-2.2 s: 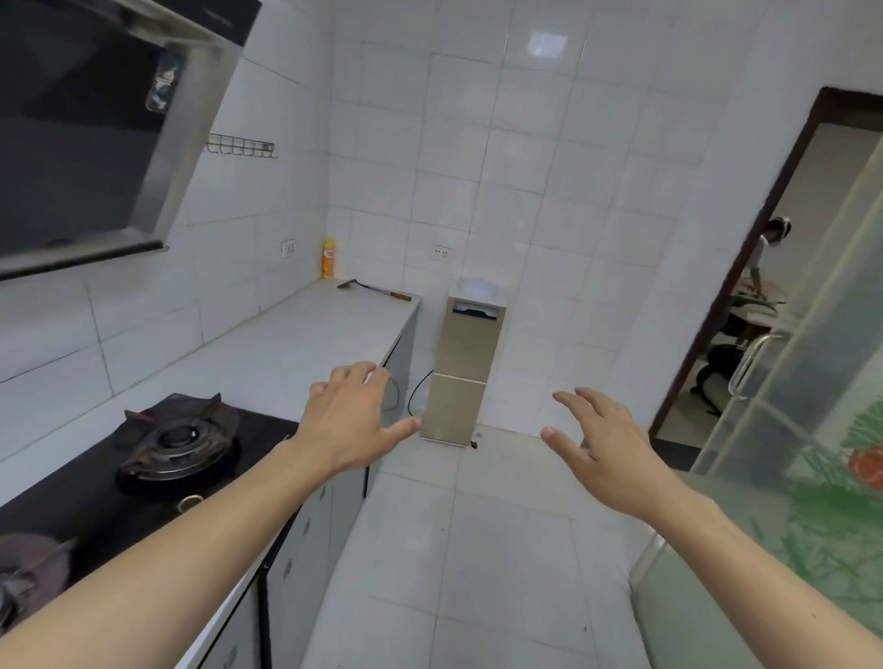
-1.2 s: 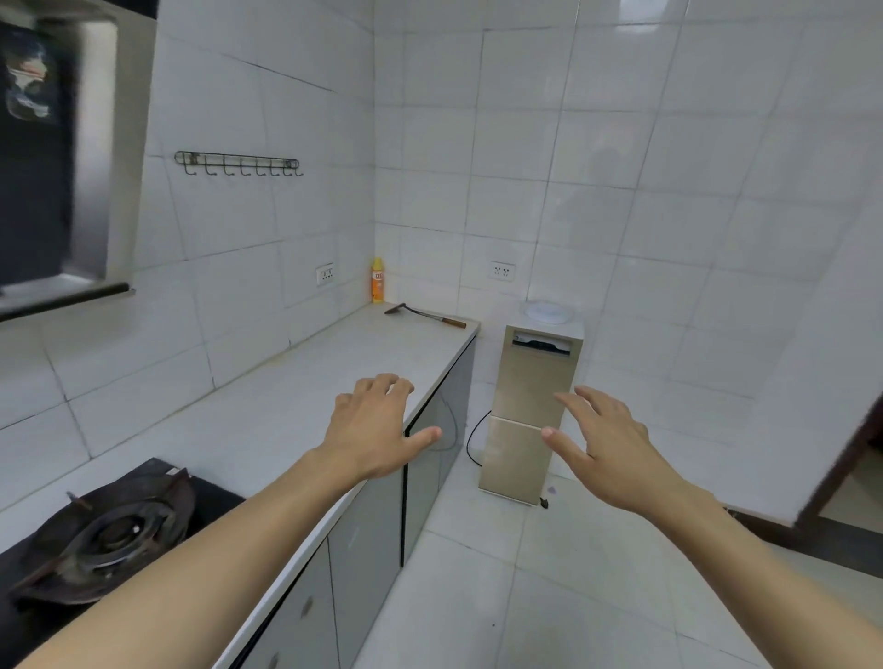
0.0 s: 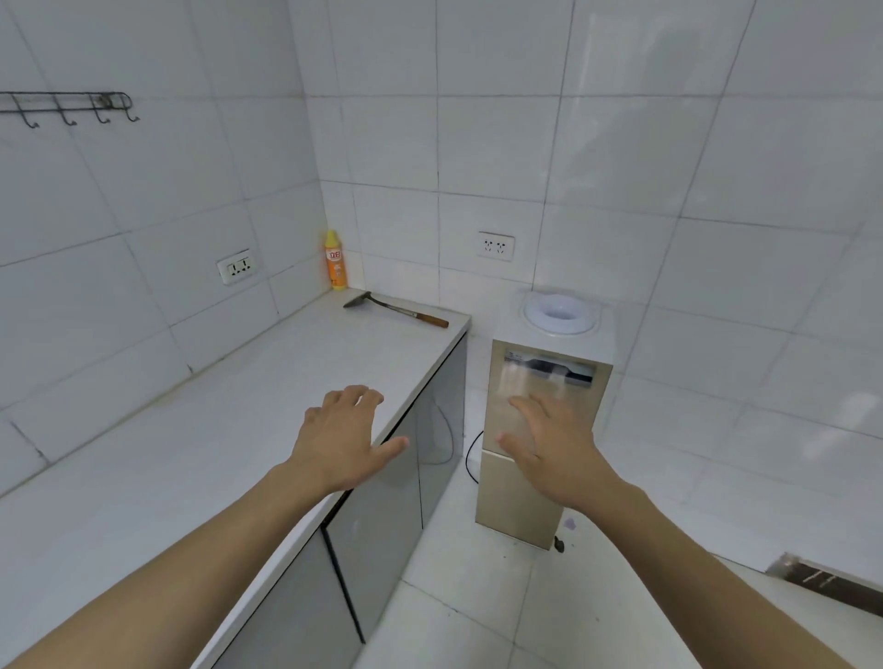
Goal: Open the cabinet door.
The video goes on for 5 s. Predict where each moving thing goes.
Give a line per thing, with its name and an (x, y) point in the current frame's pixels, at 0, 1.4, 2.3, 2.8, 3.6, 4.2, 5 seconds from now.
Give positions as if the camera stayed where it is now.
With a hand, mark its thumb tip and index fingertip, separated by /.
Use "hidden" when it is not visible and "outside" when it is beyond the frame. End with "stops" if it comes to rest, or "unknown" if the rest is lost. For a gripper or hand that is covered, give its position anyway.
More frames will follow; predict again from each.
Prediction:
grey cabinet door with black trim: (378, 531) (378, 531) (378, 531) (390, 522) (412, 503) (432, 509) (457, 484)
left hand: (406, 435)/(380, 394) (354, 435)/(330, 432) (329, 514)/(328, 483) (336, 520)/(329, 485) (347, 524)/(329, 490) (365, 496)/(346, 473) (389, 470)/(374, 448)
right hand: (502, 427)/(510, 396) (392, 389)/(390, 401) (387, 451)/(367, 481) (376, 452)/(354, 482) (389, 496)/(393, 495) (435, 498)/(430, 459) (481, 475)/(471, 439)

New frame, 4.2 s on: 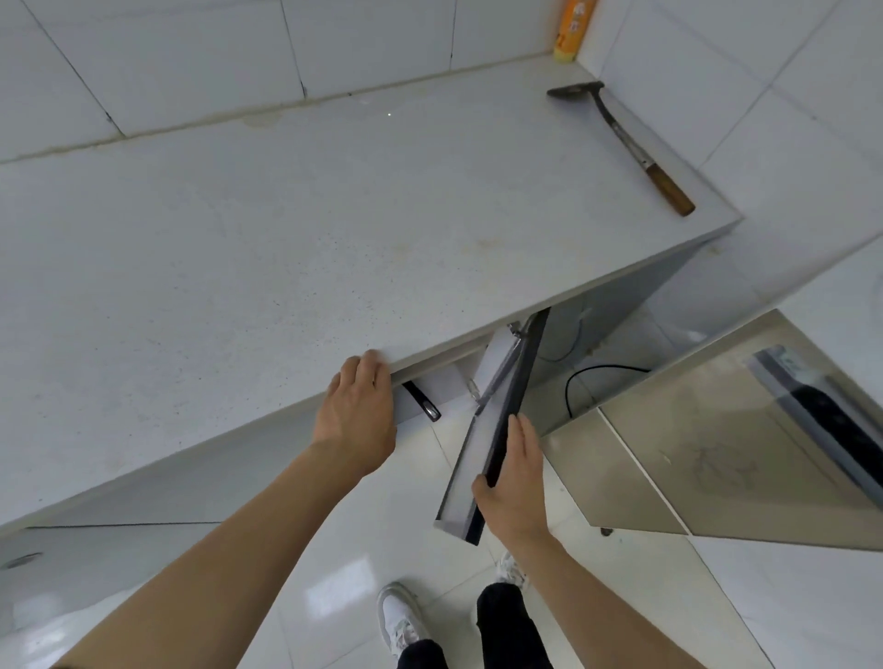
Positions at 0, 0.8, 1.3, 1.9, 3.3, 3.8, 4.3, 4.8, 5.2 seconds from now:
grey cabinet door with black trim: (490, 428) (551, 421) (575, 421) (541, 418) stops
grey cabinet door with black trim: (214, 483) (214, 483) (214, 483) (214, 483) (214, 483) (229, 473) (237, 480) (225, 502) (209, 510)
left hand: (386, 415)/(382, 366) (441, 399)/(442, 352) (436, 406)/(433, 356) (441, 412)/(445, 354) (296, 397)/(315, 402) (249, 406)/(293, 392) (316, 431)/(309, 425) (324, 473)/(305, 492) (324, 479)/(283, 477)
right hand: (479, 477)/(508, 419) (567, 488)/(591, 427) (593, 457)/(631, 408) (574, 445)/(593, 391) (390, 401)/(363, 359) (392, 402)/(362, 358) (393, 405)/(363, 360) (375, 418)/(359, 359) (361, 429)/(344, 371)

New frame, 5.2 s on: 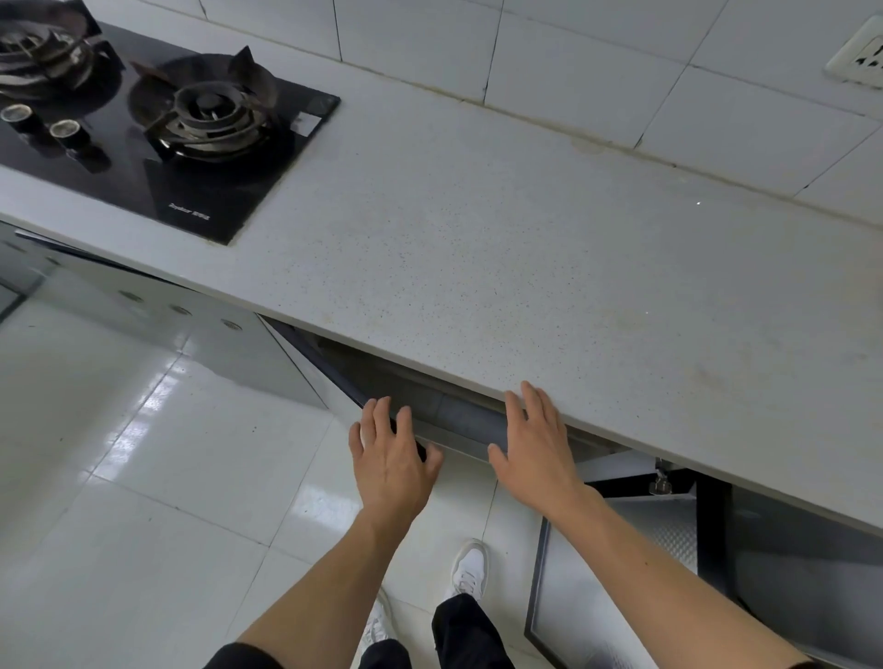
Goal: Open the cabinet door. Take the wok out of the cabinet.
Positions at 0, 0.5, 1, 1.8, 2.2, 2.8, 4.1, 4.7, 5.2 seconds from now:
grey cabinet door with black trim: (338, 390) (341, 395) (334, 406) (291, 429) (253, 436) (250, 419) (381, 448) stops
left hand: (431, 446)/(406, 417) (414, 452)/(405, 446) (374, 488)/(373, 474) (230, 538)/(229, 488) (136, 571)/(145, 505) (166, 521)/(146, 466) (409, 535)/(408, 470) (428, 485)/(429, 441) (457, 453)/(460, 426)
right hand: (489, 438)/(511, 385) (465, 440)/(481, 380) (440, 439)/(452, 378) (358, 479)/(362, 418) (334, 483)/(337, 424) (337, 474)/(345, 416) (557, 591)/(585, 526) (523, 539)/(546, 497) (503, 480)/(519, 456)

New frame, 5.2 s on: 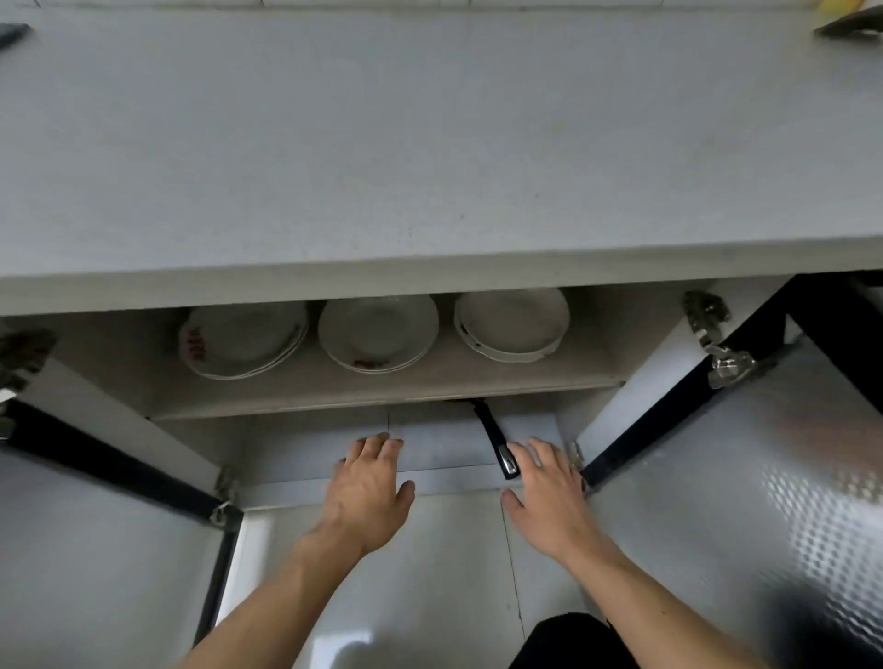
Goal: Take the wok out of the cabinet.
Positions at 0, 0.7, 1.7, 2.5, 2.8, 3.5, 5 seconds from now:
black wok with long handle: (483, 414) (483, 414) (453, 446) (455, 464) (450, 471) (440, 482) (414, 496)
left hand: (414, 475)/(402, 433) (429, 472)/(424, 445) (439, 481)/(438, 455) (397, 488)/(416, 471) (396, 501)/(416, 489) (365, 501)/(388, 491) (364, 496)/(362, 495)
right hand: (502, 486)/(510, 438) (487, 464)/(487, 431) (543, 511)/(518, 476) (542, 502)/(516, 479) (547, 506)/(520, 488) (545, 505)/(521, 487) (538, 498)/(521, 485)

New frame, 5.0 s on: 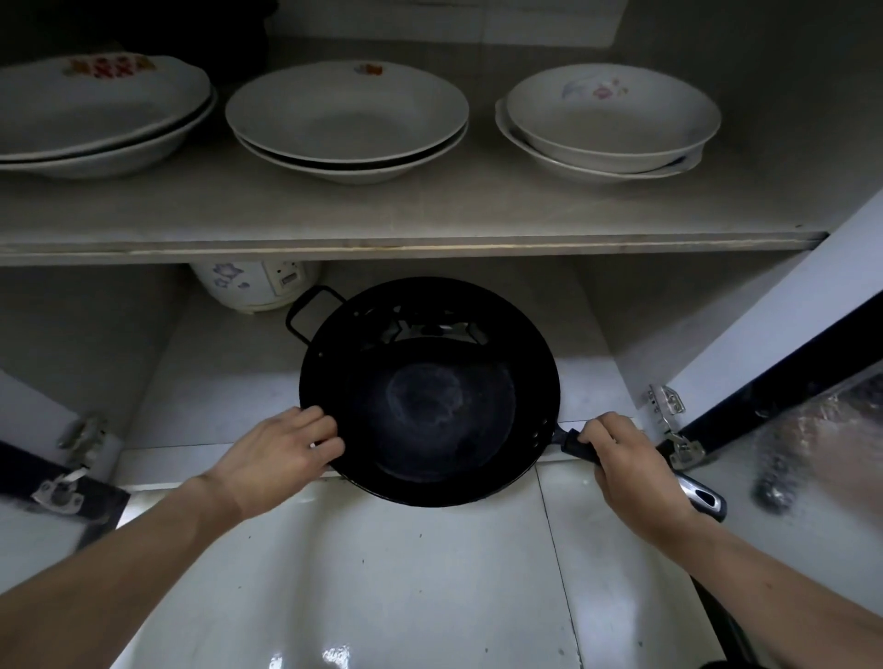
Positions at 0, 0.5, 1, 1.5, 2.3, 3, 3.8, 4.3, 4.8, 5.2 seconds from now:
black wok with long handle: (429, 390) (427, 394) (406, 441) (374, 574) hidden hidden hidden hidden hidden hidden
left hand: (324, 460)/(322, 460) (298, 477)/(329, 474) (227, 552)/(274, 551) outside unknown
right hand: (616, 469)/(591, 447) (624, 471)/(595, 449) (665, 527)/(625, 490) outside unknown

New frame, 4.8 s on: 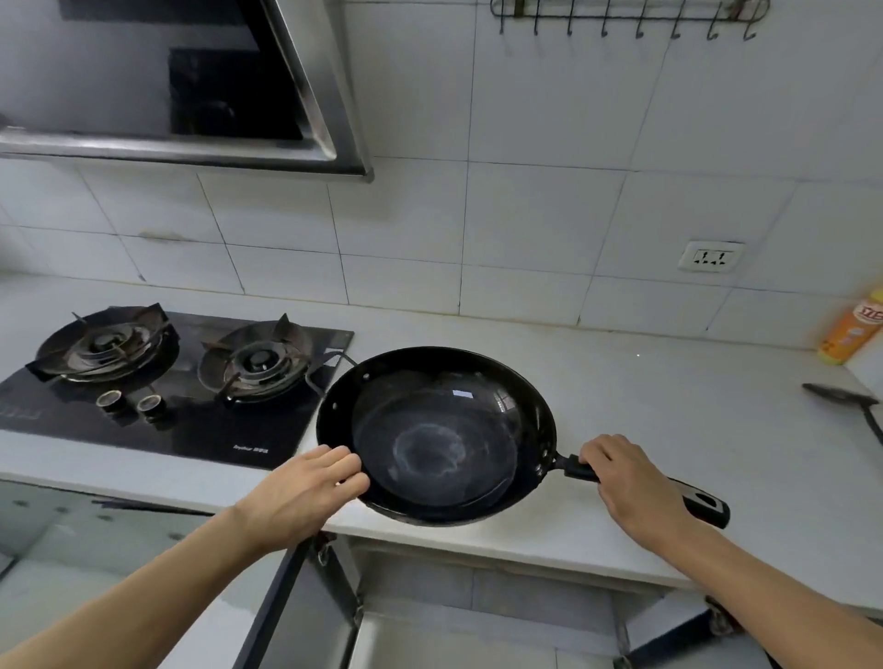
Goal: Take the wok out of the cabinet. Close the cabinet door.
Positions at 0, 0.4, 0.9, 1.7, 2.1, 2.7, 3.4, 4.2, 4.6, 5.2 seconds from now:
grey cabinet door with black trim: (304, 621) (304, 621) (304, 621) (304, 621) (304, 621) (304, 621) (304, 621) (304, 621) (304, 621) outside
black wok with long handle: (436, 436) (433, 408) (439, 396) stops
left hand: (325, 496)/(349, 496) (338, 445)/(355, 444) (356, 427)/(374, 424) (360, 445)/(373, 439) (385, 459)/(381, 435) (396, 442)/(392, 404) (366, 606)/(347, 556) (242, 658)/(234, 623) (231, 663)/(219, 631) (241, 643)/(259, 633)
right hand: (614, 500)/(583, 469) (586, 456)/(557, 433) (575, 442)/(551, 418) (564, 468)/(545, 437) (538, 466)/(544, 442) (533, 455)/(550, 434) (553, 592)/(559, 543) (395, 612)/(424, 566) (370, 591)/(384, 541) (386, 576)/(395, 523)

